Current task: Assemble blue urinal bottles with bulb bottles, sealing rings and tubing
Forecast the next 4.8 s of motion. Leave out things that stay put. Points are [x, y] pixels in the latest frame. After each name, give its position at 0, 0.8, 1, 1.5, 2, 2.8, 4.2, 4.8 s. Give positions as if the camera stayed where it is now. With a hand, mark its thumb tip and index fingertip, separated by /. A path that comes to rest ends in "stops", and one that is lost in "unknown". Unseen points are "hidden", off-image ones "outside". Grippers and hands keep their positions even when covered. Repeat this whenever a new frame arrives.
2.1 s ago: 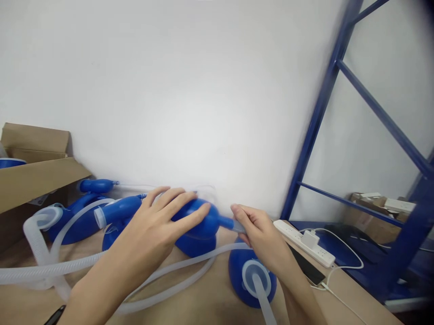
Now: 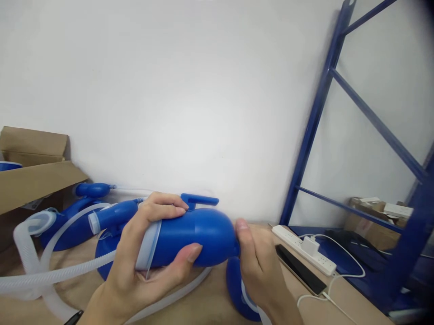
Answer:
blue bulb bottle with handle: [191, 238] [189, 237] [191, 229] [165, 209] [177, 218] [180, 219] [140, 156] [216, 223]
translucent corrugated tube: hidden hidden hidden [230, 217] [241, 236] [243, 233] [207, 124] [272, 235]
blue urinal bottle: [239, 288] [239, 288] [239, 288] [239, 288] [239, 288] [239, 288] [239, 288] [244, 268]
small metal clamp ring: hidden hidden hidden [236, 220] [231, 236] [225, 230] [158, 115] [239, 210]
left hand: [189, 233]/[181, 213] [189, 205]/[173, 213] [191, 202]/[177, 208] [156, 180]/[150, 189] [173, 190]/[163, 195] [175, 198]/[163, 199] [139, 171]/[138, 174] [205, 213]/[195, 216]
right hand: [238, 220]/[243, 259] [237, 225]/[227, 254] [234, 219]/[234, 254] [231, 225]/[222, 222] [226, 244]/[219, 217] [222, 235]/[220, 218] unknown

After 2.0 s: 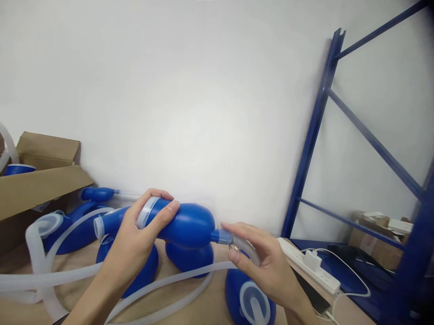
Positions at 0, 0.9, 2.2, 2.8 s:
blue bulb bottle with handle: [182, 224] [185, 224] [151, 165] [217, 232]
translucent corrugated tube: [241, 243] [242, 240] [211, 137] [271, 245]
blue urinal bottle: [249, 295] [249, 295] [249, 295] [243, 274]
small metal clamp ring: [232, 243] [226, 237] [169, 130] [240, 219]
left hand: [180, 197]/[169, 202] [182, 204]/[170, 205] [149, 179]/[147, 181] [207, 221]/[197, 223]
right hand: [226, 250]/[221, 224] [224, 242]/[222, 225] unknown

